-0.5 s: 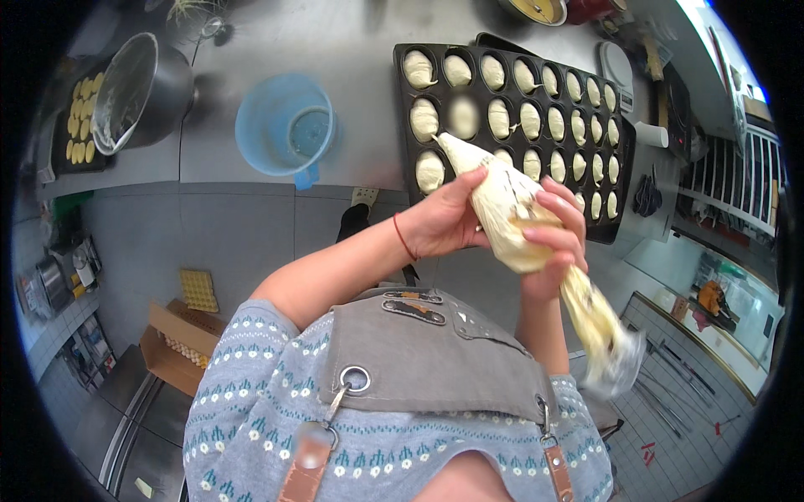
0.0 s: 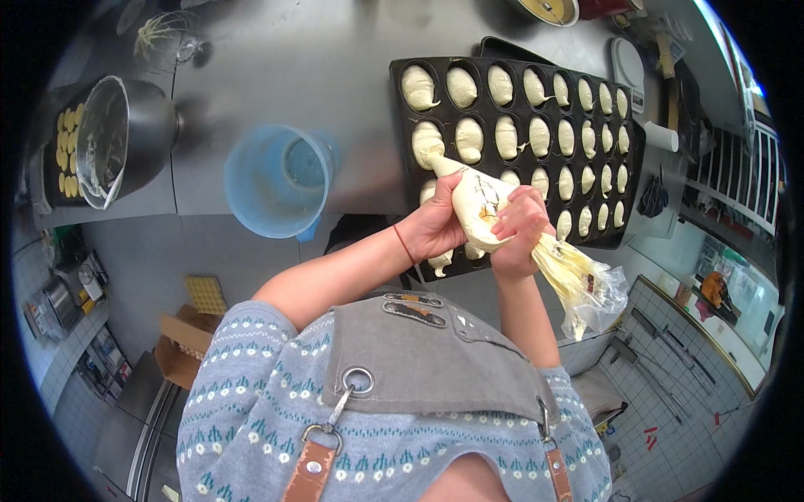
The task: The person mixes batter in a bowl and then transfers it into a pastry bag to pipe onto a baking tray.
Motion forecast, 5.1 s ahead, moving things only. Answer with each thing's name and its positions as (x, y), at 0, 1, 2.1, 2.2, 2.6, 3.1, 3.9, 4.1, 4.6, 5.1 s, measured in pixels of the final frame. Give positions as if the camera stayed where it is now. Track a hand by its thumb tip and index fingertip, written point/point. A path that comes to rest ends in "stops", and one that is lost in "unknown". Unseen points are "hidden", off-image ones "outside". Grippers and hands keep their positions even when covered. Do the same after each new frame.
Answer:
pastry bag filled with batter: (487, 210) (486, 127) (582, 133) (567, 125) (563, 123) (599, 122) (597, 124) (602, 126) (604, 126) (633, 130)
left hand: (461, 165)/(498, 185) (460, 89)/(502, 106) (556, 92)/(585, 114) (547, 88)/(576, 107) (540, 94)/(567, 106) (581, 90)/(605, 102) (649, 173)/(659, 158) (672, 176)/(668, 164) (669, 188)/(665, 174) (683, 203)/(683, 192)
right hand: (540, 216)/(504, 233) (533, 131)/(514, 137) (618, 147)/(597, 122) (609, 125)/(575, 121) (606, 119)/(579, 129) (635, 120)/(605, 124) (637, 134)/(620, 133) (627, 127)/(615, 119) (640, 133)/(614, 111) (663, 143)/(647, 123)

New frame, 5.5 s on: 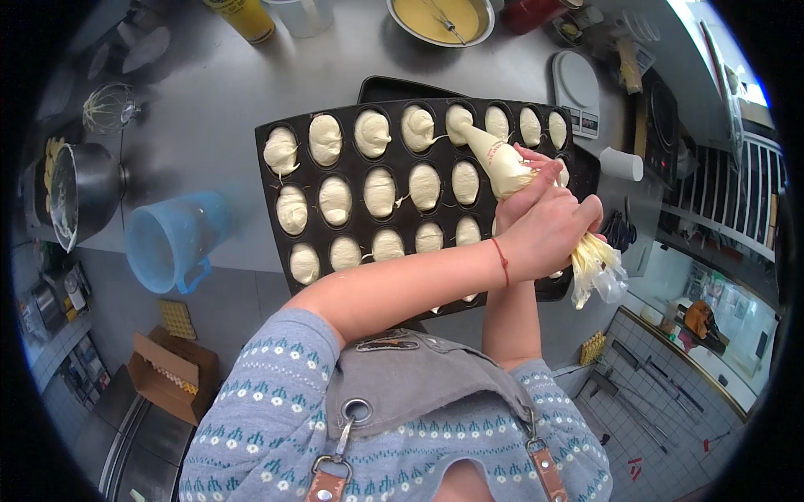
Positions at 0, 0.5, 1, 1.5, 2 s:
pastry bag filled with batter: (510, 172) (540, 186) (578, 167) (558, 160) (599, 190)
left hand: (593, 236)/(587, 223) (621, 276)/(613, 259) (640, 243)/(637, 232) (626, 205)/(624, 193) (649, 270)/(646, 263)
right hand: (550, 161)/(523, 160) (591, 194)/(567, 179) (602, 166)/(597, 152) (575, 142)/(550, 144) (638, 190)/(620, 185)

